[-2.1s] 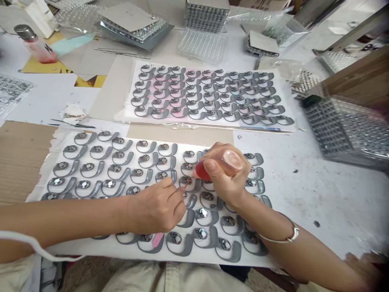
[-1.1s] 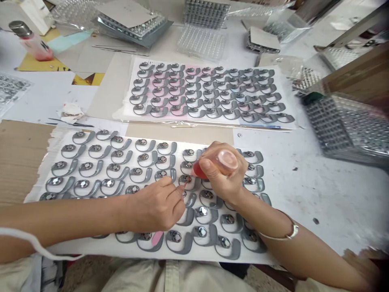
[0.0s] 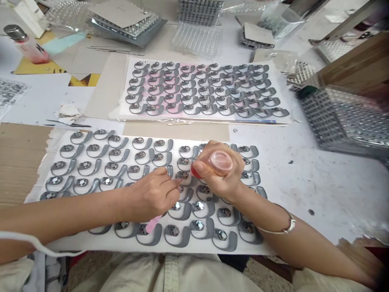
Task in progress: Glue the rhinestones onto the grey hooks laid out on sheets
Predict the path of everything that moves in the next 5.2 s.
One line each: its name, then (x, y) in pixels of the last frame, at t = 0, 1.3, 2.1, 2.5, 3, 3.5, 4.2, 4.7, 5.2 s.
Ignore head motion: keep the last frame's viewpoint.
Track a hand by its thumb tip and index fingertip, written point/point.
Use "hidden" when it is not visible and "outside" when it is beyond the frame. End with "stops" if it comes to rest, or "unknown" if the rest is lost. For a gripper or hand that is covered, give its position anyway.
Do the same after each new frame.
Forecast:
red glue squeeze bottle: (213, 165) (210, 169) (211, 166) (278, 110) (241, 115) (213, 136) (208, 139) (207, 140) (209, 145)
pink tweezers: (156, 221) (155, 195) (156, 193) (155, 199) (160, 195) (160, 201) (161, 208) stops
left hand: (180, 189)/(170, 199) (170, 184)/(176, 190) (171, 185)/(177, 190) (173, 184)/(176, 191) (179, 172)/(183, 177) (179, 172)/(176, 179) (179, 174)/(174, 182) stops
right hand: (192, 161)/(201, 163) (190, 166)/(197, 168) (194, 162)/(199, 164) (300, 80)/(287, 104) (240, 94)/(238, 109) (207, 122)/(206, 137) (194, 133)/(197, 145) (192, 135)/(198, 145) (191, 143)/(197, 146)

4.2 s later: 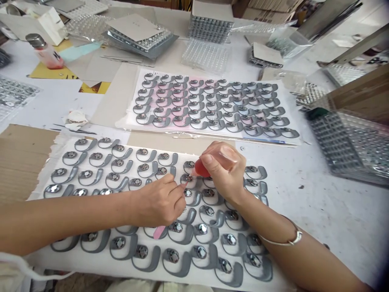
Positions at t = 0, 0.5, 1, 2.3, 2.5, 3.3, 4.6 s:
red glue squeeze bottle: (216, 161) (215, 161) (217, 168) (219, 167) (219, 168) (220, 171) (220, 177)
pink tweezers: (160, 230) (161, 229) (161, 229) (160, 228) (160, 228) (160, 226) (163, 198)
left hand: (182, 193)/(176, 200) (182, 193)/(176, 201) (182, 192)/(175, 202) (181, 192)/(174, 201) (181, 192)/(175, 200) (183, 193)/(176, 201) (177, 187)/(179, 194)
right hand: (202, 153)/(203, 164) (200, 154)/(204, 165) (197, 163)/(204, 166) (201, 163)/(206, 166) (201, 163)/(206, 167) (200, 166)/(207, 170) (198, 171)/(205, 175)

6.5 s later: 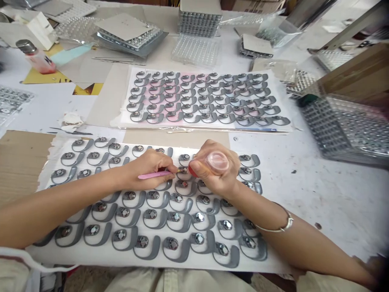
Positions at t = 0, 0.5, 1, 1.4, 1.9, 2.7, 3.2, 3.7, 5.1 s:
red glue squeeze bottle: (210, 164) (252, 130) (274, 108) (225, 117) (210, 135) (206, 137) (207, 137) (210, 139) (212, 139)
pink tweezers: (157, 174) (157, 184) (156, 183) (164, 191) (166, 200) stops
left hand: (173, 174)/(174, 178) (172, 178)/(175, 182) (172, 175)/(177, 179) (179, 168)/(182, 174) (183, 171)/(178, 176) stops
right hand: (190, 161)/(196, 163) (256, 108)/(249, 128) (281, 82)/(275, 101) (225, 97)/(226, 115) (199, 127)/(203, 139) (192, 132)/(197, 140) (192, 135)/(198, 145) (194, 136)/(200, 144) (196, 135)/(202, 142)

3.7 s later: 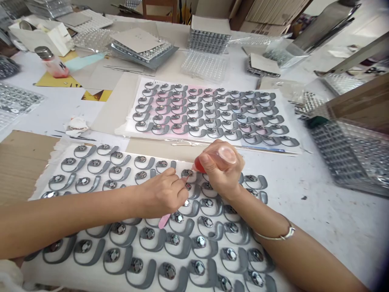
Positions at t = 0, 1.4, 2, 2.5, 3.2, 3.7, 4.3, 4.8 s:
red glue squeeze bottle: (217, 158) (219, 159) (217, 159) (218, 161) (218, 167) (217, 168) (216, 168) (219, 165)
pink tweezers: (165, 219) (165, 219) (165, 219) (165, 217) (167, 199) (167, 181) (164, 169) (164, 170)
left hand: (185, 187)/(178, 195) (184, 188)/(178, 193) (182, 186)/(177, 194) (183, 187)/(177, 195) (177, 183)/(177, 190) (180, 179)/(182, 184) (179, 177)/(181, 176) (179, 176)/(181, 176)
right hand: (199, 153)/(206, 162) (203, 153)/(208, 161) (200, 154)/(207, 161) (200, 155)/(207, 162) (197, 162)/(206, 166) (197, 163)/(206, 166) (197, 163)/(205, 167) (203, 159)/(208, 164)

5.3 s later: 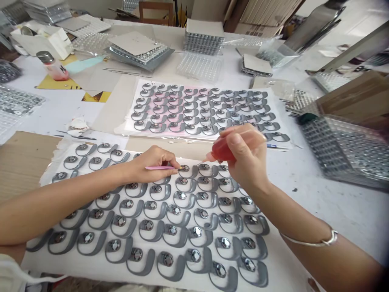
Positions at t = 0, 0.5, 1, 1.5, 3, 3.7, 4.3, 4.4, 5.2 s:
red glue squeeze bottle: (232, 146) (222, 168) (217, 171) (216, 172) (258, 152) (258, 144) (243, 155) (241, 154) (238, 155)
pink tweezers: (162, 168) (187, 136) (184, 141) (185, 161) (185, 125) (192, 179) (194, 208) (193, 210) (193, 211)
cotton swab: (177, 140) (187, 139) (183, 147) hidden (186, 149) stops
left hand: (176, 172)/(178, 172) (179, 137)/(175, 144) (175, 142)/(172, 146) (171, 154)/(178, 161) (186, 136)/(179, 147) (203, 174)/(212, 175) (209, 180)/(206, 183) (209, 181)/(206, 184) (208, 180)/(202, 184)
right hand: (232, 133)/(227, 141) (222, 155)/(216, 168) (212, 161)/(211, 176) (210, 163)/(213, 174) (275, 136)/(255, 157) (258, 128)/(254, 143) (229, 148)/(229, 160) (227, 149)/(226, 163) (222, 149)/(224, 164)

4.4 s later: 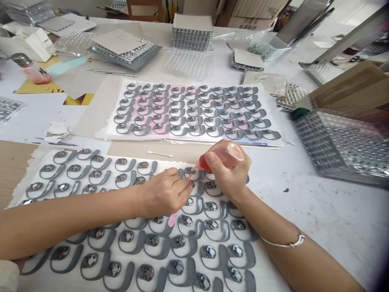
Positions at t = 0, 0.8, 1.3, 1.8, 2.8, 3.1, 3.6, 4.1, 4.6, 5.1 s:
red glue squeeze bottle: (221, 157) (218, 157) (219, 158) (220, 157) (220, 157) (222, 160) (222, 166) stops
pink tweezers: (173, 218) (173, 219) (173, 219) (173, 219) (172, 218) (171, 214) (170, 197) (171, 183) (170, 175) (169, 173)
left hand: (190, 185)/(188, 188) (190, 184)/(185, 188) (191, 184)/(184, 190) (190, 183)/(186, 188) (190, 184)/(184, 191) (188, 183)/(183, 190) (182, 180)/(186, 184) (183, 177)/(187, 181) (182, 175)/(185, 179) (181, 174)/(186, 177)
right hand: (206, 151)/(207, 166) (201, 152)/(205, 167) (203, 152)/(204, 167) (204, 153)/(206, 164) (205, 153)/(207, 164) (203, 156)/(209, 163) (203, 160)/(208, 166) stops

